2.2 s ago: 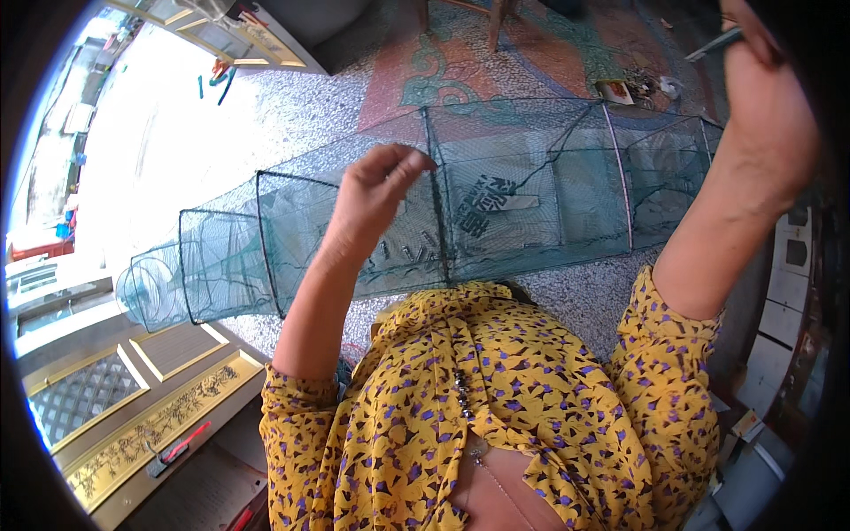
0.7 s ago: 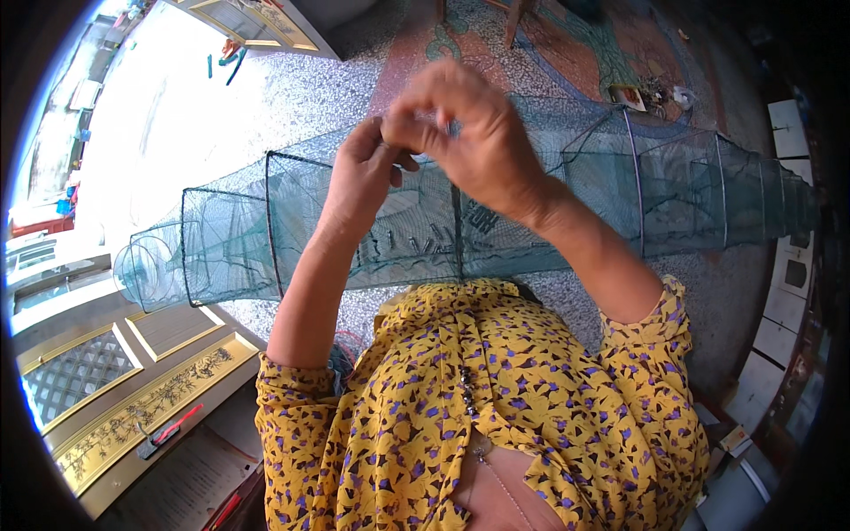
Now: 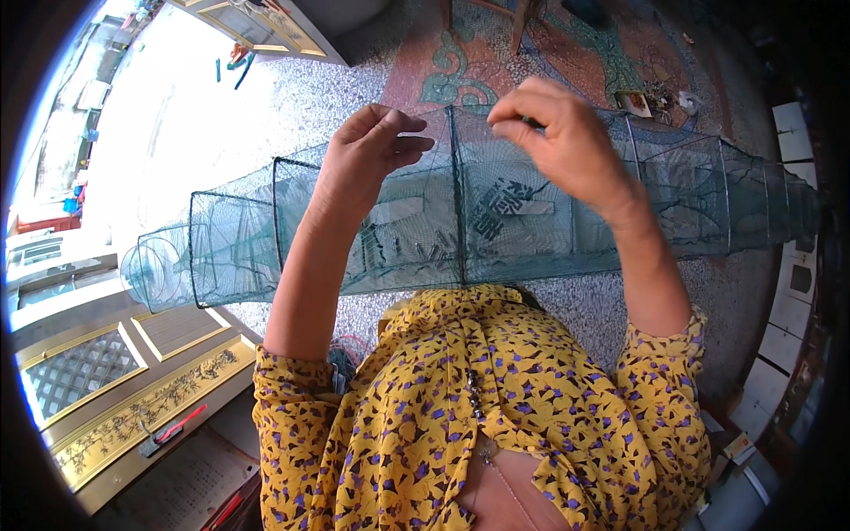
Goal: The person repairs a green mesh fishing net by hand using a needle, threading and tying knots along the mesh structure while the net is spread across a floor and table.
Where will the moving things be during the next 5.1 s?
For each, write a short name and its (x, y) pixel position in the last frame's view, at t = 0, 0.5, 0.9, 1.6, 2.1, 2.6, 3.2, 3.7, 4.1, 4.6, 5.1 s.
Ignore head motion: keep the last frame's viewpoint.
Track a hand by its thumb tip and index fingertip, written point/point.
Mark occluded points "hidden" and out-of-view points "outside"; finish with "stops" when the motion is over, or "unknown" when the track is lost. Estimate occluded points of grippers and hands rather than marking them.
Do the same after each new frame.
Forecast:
green netting needle: (530, 122) (483, 148) (415, 138) (533, 47) (497, 134) (430, 130) (466, 117) (504, 105) (485, 120) (424, 107) outside
long green mesh fishing net: (461, 204) (461, 207) (461, 208) (452, 205) (459, 204) (459, 205) (457, 202) (444, 203) (451, 203) (456, 202) (458, 200)
left hand: (397, 113)/(408, 123) (411, 124)/(416, 136) (398, 121)/(407, 127) (408, 110)/(415, 118) (418, 119)/(421, 128) (389, 111)/(398, 120) (446, 137)/(452, 115) (387, 86)/(398, 94) (415, 105)/(420, 114) (393, 97)/(400, 105) (436, 112)/(441, 95)
right hand: (500, 125)/(501, 120) (466, 152)/(471, 140) (424, 130)/(432, 127) (545, 47)/(540, 44) (478, 139)/(483, 130) (431, 135)/(436, 124) outside (486, 101)/(485, 99) (473, 126)/(476, 120) (440, 121)/(445, 109) outside

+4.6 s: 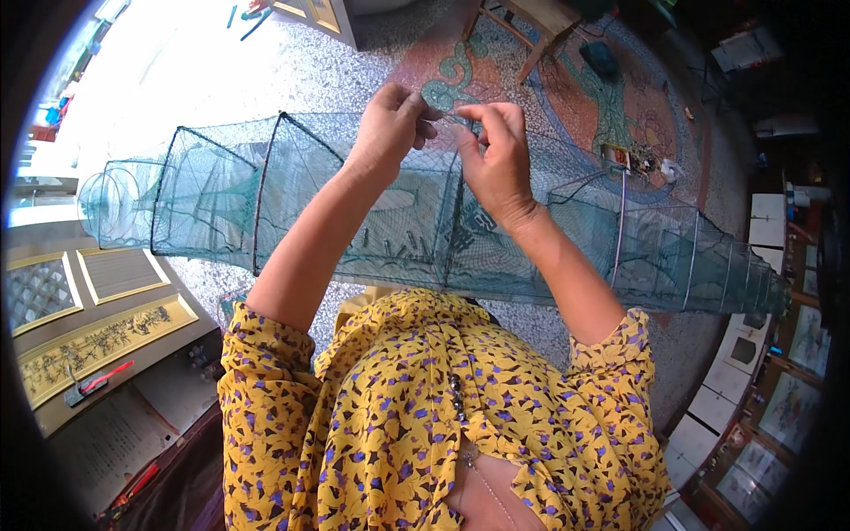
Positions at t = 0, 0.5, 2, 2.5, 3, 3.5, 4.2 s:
green netting needle: (449, 114) (531, 28) (498, 142) (449, 114) (507, 23) (500, 77) (490, 134)
left hand: (423, 94)/(426, 105) (460, 122)/(468, 108) (456, 118)/(452, 117) (440, 88)/(436, 101) (454, 95)/(454, 96) (461, 86)/(463, 95) (455, 106)/(455, 111)
right hand: (461, 132)/(469, 122) outside (486, 145)/(491, 140) (462, 124)/(464, 115) outside unknown

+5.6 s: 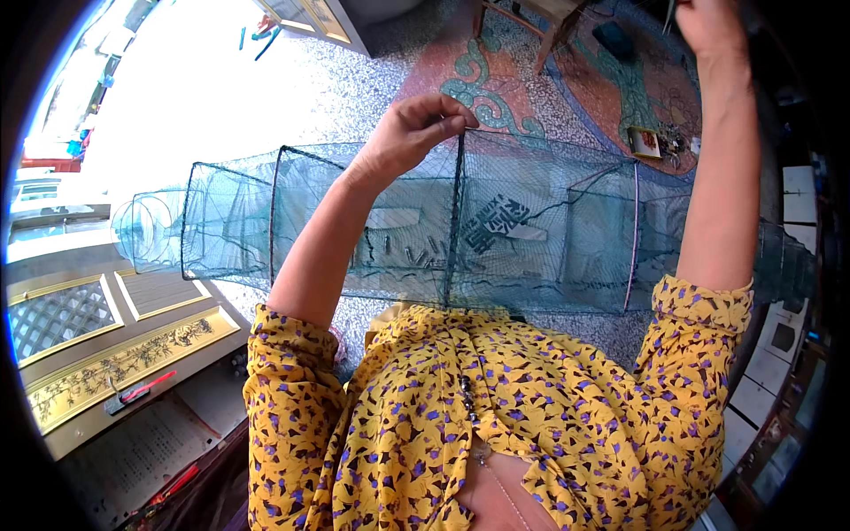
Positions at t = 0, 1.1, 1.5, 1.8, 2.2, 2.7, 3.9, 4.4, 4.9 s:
green netting needle: hidden (442, 132) (485, 127) (535, 124) (634, 129) (534, 166) (705, 79) (536, 177) (506, 135)
long green mesh fishing net: (456, 226) (453, 224) (452, 224) (451, 224) (455, 222) (481, 220) (484, 227) (475, 223) (474, 224)
left hand: (456, 124)/(466, 117) (426, 162)/(435, 157) (442, 152)/(443, 134) (458, 164)/(467, 117) (460, 118)/(459, 115) (479, 83)/(486, 94) (510, 134)/(513, 134) (489, 86)/(496, 100) (492, 107)/(497, 113)

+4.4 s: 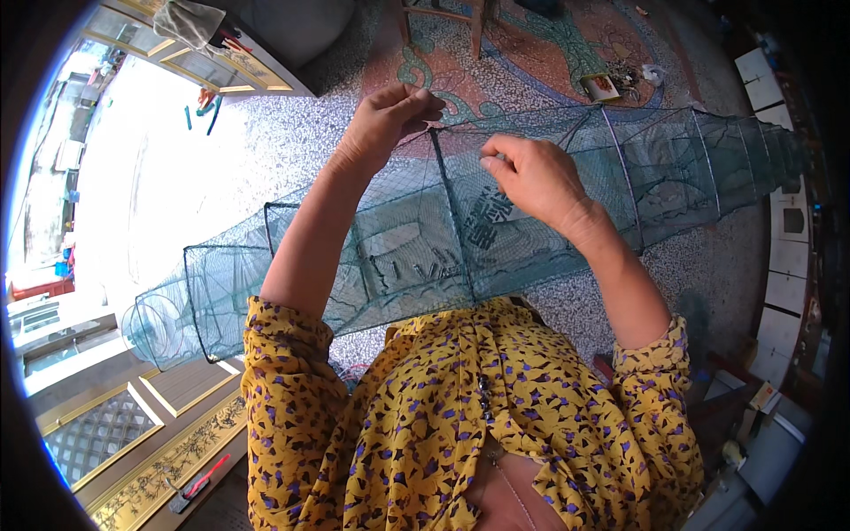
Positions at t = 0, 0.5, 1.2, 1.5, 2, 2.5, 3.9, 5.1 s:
green netting needle: (498, 158) (456, 129) (438, 100) (522, 14) (501, 155) (455, 125) (499, 157) hidden
long green mesh fishing net: (456, 223) (456, 225) (456, 223) (453, 222) (448, 221) (445, 223) (444, 223) (482, 201)
left hand: (423, 88)/(435, 99) (434, 107)/(441, 111) (412, 84)/(422, 95) (453, 133)/(456, 131) (434, 80)/(440, 91) (445, 107)/(443, 113) (435, 84)/(440, 95) (441, 123)/(446, 120)
right hand: (488, 157)/(489, 155) (467, 139)/(477, 140) (442, 107)/(451, 103) outside (490, 156)/(497, 154) (465, 135)/(475, 139) (487, 156)/(495, 155) (399, 60)/(403, 44)

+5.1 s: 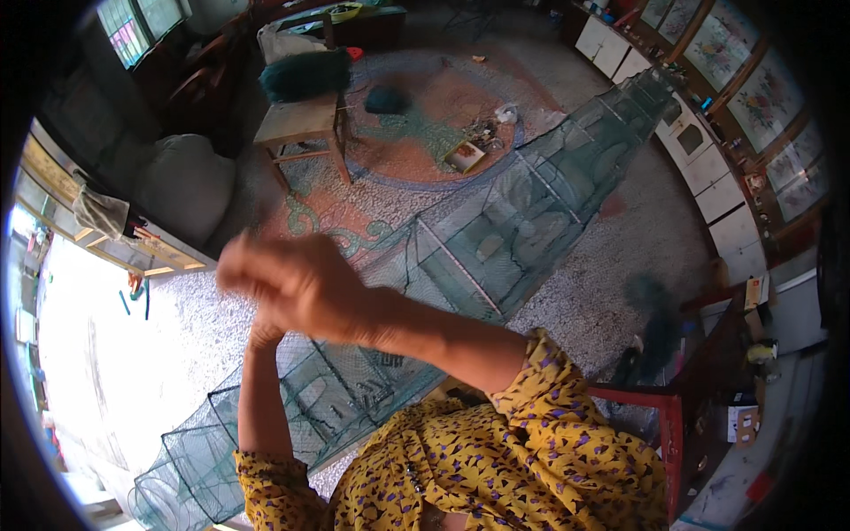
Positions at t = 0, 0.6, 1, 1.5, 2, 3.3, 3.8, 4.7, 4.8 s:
green netting needle: hidden (371, 290) (340, 279) (318, 261) (331, 212) (374, 274) (337, 271) (415, 176) (402, 204)
long green mesh fishing net: (359, 339) (341, 370) (340, 370) (339, 367) (335, 369) (342, 370) (338, 371) stops
left hand: (305, 294)/(308, 289) (315, 254)/(320, 260) (318, 261)/(322, 267) (303, 250)/(308, 257) (333, 275)/(338, 277) (312, 248)/(321, 253) (322, 253)/(324, 259) (331, 255)/(334, 258) (324, 243)/(328, 250)
right hand: (239, 290)/(238, 276) (362, 295)/(369, 290) (344, 287)/(357, 286) (321, 270)/(332, 268) (327, 176)/(329, 181) (371, 277)/(371, 272) (348, 271)/(346, 257) (409, 105)/(392, 95) (366, 213)/(358, 206)

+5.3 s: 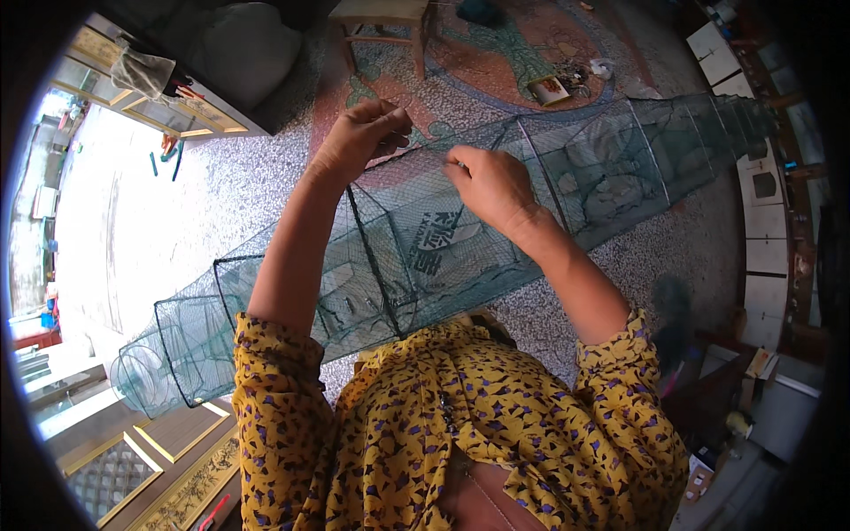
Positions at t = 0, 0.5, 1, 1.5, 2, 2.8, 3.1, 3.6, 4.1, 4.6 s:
green netting needle: (452, 162) (416, 133) (490, 22) (474, 166) (450, 146) (411, 110) (491, 33) (490, 156) (467, 152) (446, 143)
left hand: (401, 110)/(407, 120) (407, 111)/(408, 122) (432, 147)/(438, 142) (414, 100)/(419, 111) (428, 121)/(430, 128) (402, 101)/(407, 108) (438, 134)/(447, 128) (435, 99)/(434, 108) (427, 101)/(429, 110) (438, 113)/(437, 124)
right hand: (449, 167)/(455, 167) (429, 144)/(437, 141) outside (462, 167)/(471, 168) (451, 154)/(461, 155) (416, 115)/(427, 117) outside (479, 153)/(488, 159) (464, 158)/(476, 158) (453, 143)/(467, 149)

